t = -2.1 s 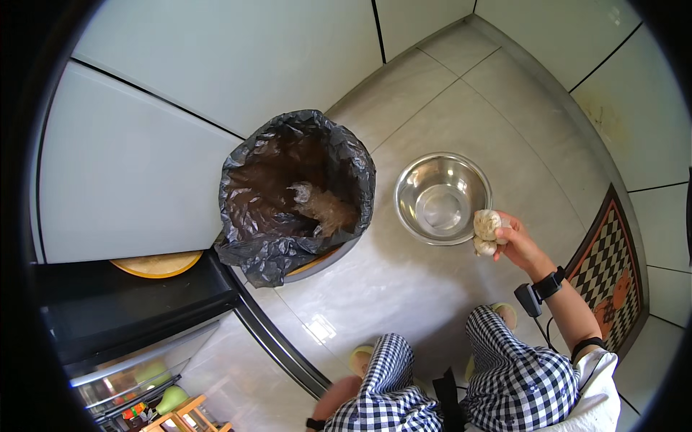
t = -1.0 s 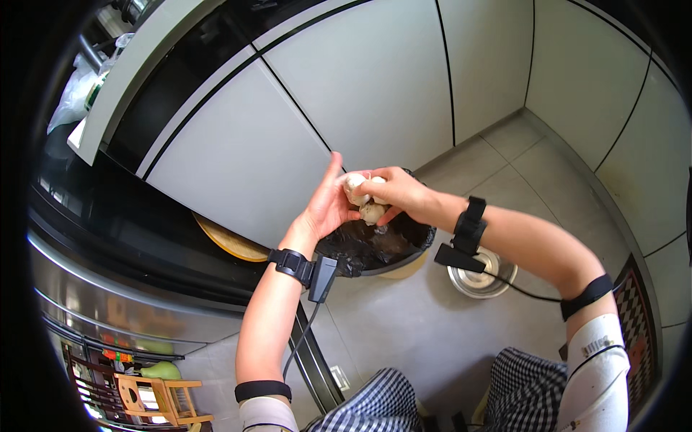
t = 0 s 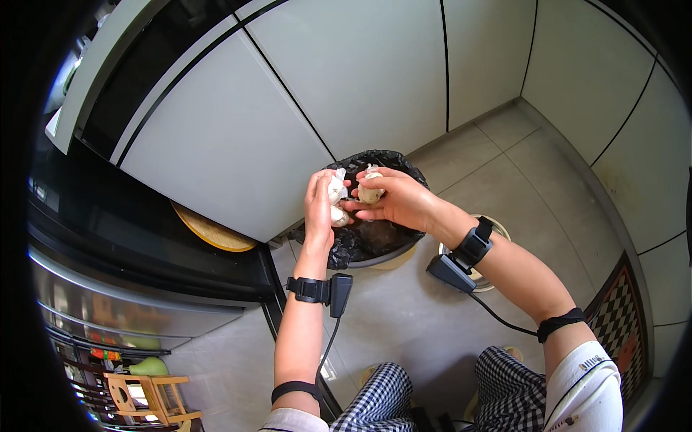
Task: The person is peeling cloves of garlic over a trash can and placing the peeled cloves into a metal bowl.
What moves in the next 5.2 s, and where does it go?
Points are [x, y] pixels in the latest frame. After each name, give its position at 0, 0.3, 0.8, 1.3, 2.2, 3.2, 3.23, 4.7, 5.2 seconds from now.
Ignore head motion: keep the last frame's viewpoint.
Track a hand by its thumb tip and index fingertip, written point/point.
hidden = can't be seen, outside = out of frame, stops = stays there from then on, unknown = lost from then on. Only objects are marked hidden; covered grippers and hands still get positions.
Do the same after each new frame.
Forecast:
white garlic bulb: [371, 188] [385, 192] [371, 188] [373, 184] [363, 192] [372, 183] [371, 183] [375, 191] [361, 194]
pair of garlic bulbs: [338, 201] [352, 213] [364, 222] [357, 217] [340, 213] [356, 213] [356, 213] [355, 215] [336, 214]
left hand: [328, 170]/[337, 169] [372, 188]/[370, 191] [386, 194]/[378, 191] [377, 189]/[369, 185] [353, 185]/[350, 181] [373, 184]/[367, 182] [372, 185]/[367, 182] [385, 205]/[375, 195] [364, 200]/[353, 192]
right hand: [365, 173]/[364, 176] [371, 170]/[370, 183] [365, 157]/[359, 167] [376, 156]/[364, 166] [367, 189]/[369, 187] [382, 177]/[378, 185] [382, 176]/[375, 183] [377, 184]/[375, 181] [386, 193]/[376, 176]

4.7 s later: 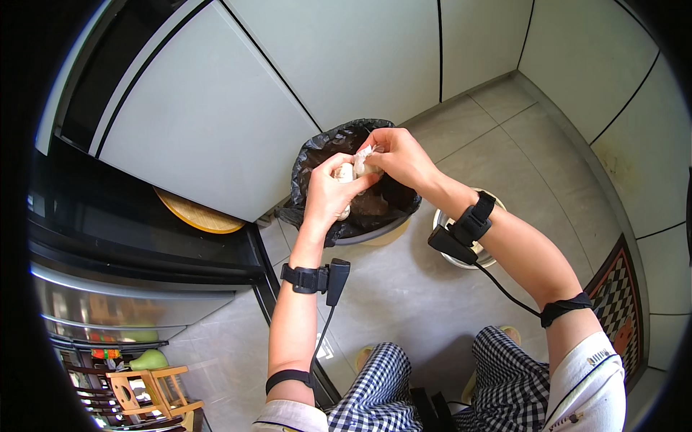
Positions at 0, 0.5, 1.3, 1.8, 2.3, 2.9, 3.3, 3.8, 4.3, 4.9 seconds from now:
white garlic bulb: [365, 162] [350, 165] [352, 160] [339, 157] [341, 155] [360, 163] [349, 159] [347, 164] [355, 152] [364, 134]
pair of garlic bulbs: [344, 189] [323, 188] [331, 187] [320, 194] [325, 194] [336, 200] [328, 195] [326, 199] [334, 191] [334, 194]
left hand: [376, 177]/[365, 167] [353, 173]/[341, 164] [357, 164]/[347, 158] [335, 156]/[331, 155] [337, 153]/[335, 153] [355, 159]/[357, 163] [343, 157]/[343, 159] [339, 160]/[341, 160] [357, 169]/[350, 166] [354, 164]/[348, 170]
right hand: [367, 155]/[365, 152] [377, 165]/[366, 147] [354, 139]/[348, 144] [379, 163]/[381, 164] [353, 162]/[353, 142] [367, 145]/[362, 150] [360, 147]/[359, 143] [360, 150]/[352, 142] [363, 137]/[356, 149] [374, 122]/[367, 130]

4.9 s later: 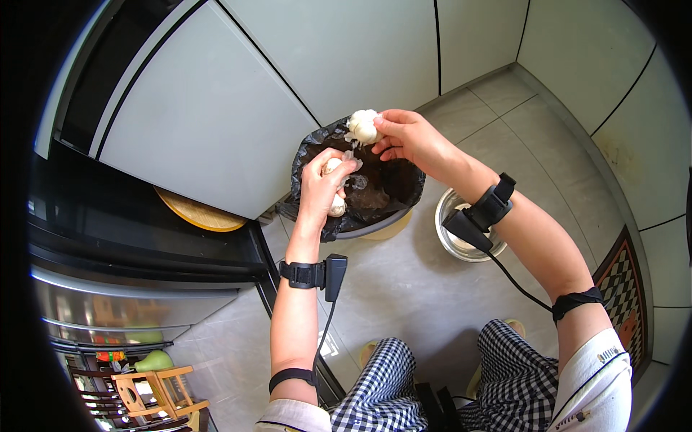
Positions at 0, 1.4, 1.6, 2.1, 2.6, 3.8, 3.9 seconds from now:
white garlic bulb: [363, 127] [348, 153] [334, 151] [340, 153] stops
left hand: [354, 158]/[348, 164] [339, 148]/[342, 153] [329, 148]/[332, 154] [336, 150]/[338, 156] stops
right hand: [373, 115]/[367, 124] [379, 157]/[364, 145] [385, 162]/[363, 152] [380, 171]/[376, 177] [379, 166]/[377, 170] [368, 159]/[371, 155] [365, 152]/[366, 143]

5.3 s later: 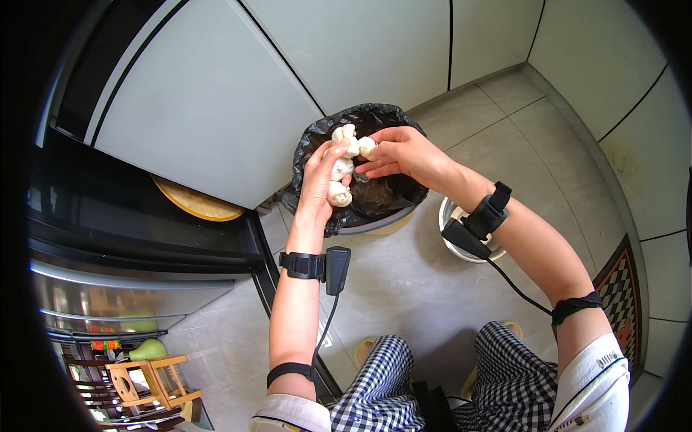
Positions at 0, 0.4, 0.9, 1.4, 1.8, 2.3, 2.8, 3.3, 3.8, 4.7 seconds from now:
white garlic bulb: [346, 139] [352, 139] [351, 140] [351, 138] [355, 137] [359, 139] [341, 132] [341, 134] [364, 141] [371, 143]
handful of garlic cloves: [367, 146] [375, 144] [373, 144] [380, 151] [379, 154] [380, 155] [373, 150] [374, 150] [383, 154] [388, 155]
left hand: [343, 138]/[348, 140] [352, 138]/[355, 141] [352, 140]/[354, 140] [351, 139]/[353, 141] [356, 138]/[357, 139] [362, 142]/[362, 142] [338, 133]/[346, 131] [337, 134]/[343, 134] [369, 143]/[368, 143] [372, 146]/[372, 144]

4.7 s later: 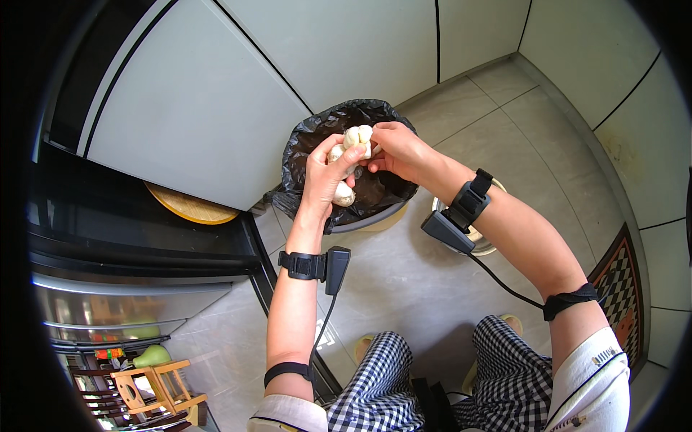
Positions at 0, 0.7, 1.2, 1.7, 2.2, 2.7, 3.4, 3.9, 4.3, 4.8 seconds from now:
white garlic bulb: [358, 139] [339, 133] [357, 127] [341, 123] [337, 118] [346, 119] [353, 118] [348, 114] [356, 130] [355, 143]
pair of garlic bulbs: [342, 180] [337, 178] [351, 172] [347, 170] [342, 168] [351, 172] [357, 170] [355, 166] [343, 173] [343, 182]
handful of garlic cloves: [376, 151] [364, 149] [366, 146] [369, 143] [378, 148] [386, 147] [385, 150] [389, 143] [404, 138] [395, 141]
left hand: [359, 142]/[359, 141] [339, 131]/[345, 134] [362, 128]/[361, 130] [337, 121]/[347, 126] [332, 120]/[345, 126] [340, 119]/[352, 126] [349, 119]/[357, 121] [340, 115]/[351, 119] [365, 136]/[356, 134] [358, 142]/[358, 139]
right hand: [363, 131]/[359, 141] [360, 132]/[350, 141] [368, 126]/[361, 134] [365, 133]/[363, 135] [365, 138]/[365, 142] [366, 135]/[367, 138] [373, 134]/[367, 139] [373, 122]/[364, 125] [376, 109]/[371, 126] [380, 126]/[366, 133]

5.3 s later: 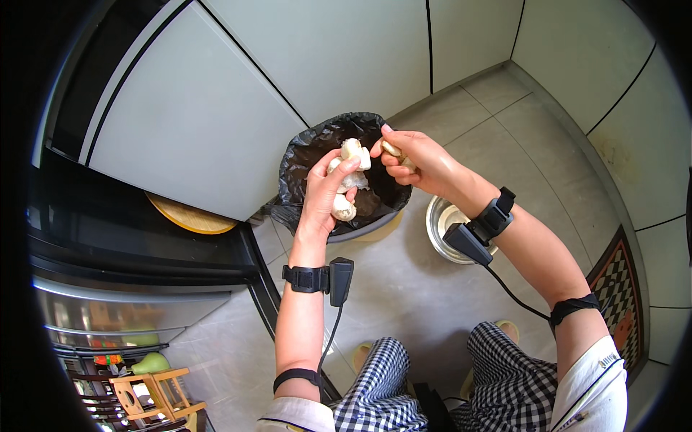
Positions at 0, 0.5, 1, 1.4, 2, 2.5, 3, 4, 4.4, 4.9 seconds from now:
white garlic bulb: [355, 154] [344, 152] [344, 155] [347, 157] [312, 151] [317, 155] [320, 156] [343, 156] [343, 157] [336, 153]
pair of garlic bulbs: [343, 194] [336, 193] [328, 188] [327, 180] [303, 186] [309, 188] [312, 189] [328, 179] [326, 179] [321, 187]
handful of garlic cloves: [398, 154] [470, 213] [434, 230] stops
small garlic clove cluster: hidden hidden hidden [360, 144] [352, 148] [348, 159] [363, 164] [372, 163] stops
left hand: [353, 152]/[355, 149] [343, 152]/[346, 148] [353, 162]/[345, 153] [355, 163]/[342, 150] [314, 152]/[308, 146] [321, 154]/[315, 147] [322, 156]/[317, 150] [350, 161]/[340, 147] [349, 158]/[339, 145] [338, 156]/[333, 145]
right hand: [381, 129]/[371, 148] [457, 208]/[458, 216] [358, 142]/[355, 134] [360, 139]/[347, 138] [350, 139]/[340, 144] [336, 148]/[336, 157] [348, 150]/[339, 152] [349, 144]/[346, 156] [345, 141]/[343, 157] [349, 138]/[344, 147]

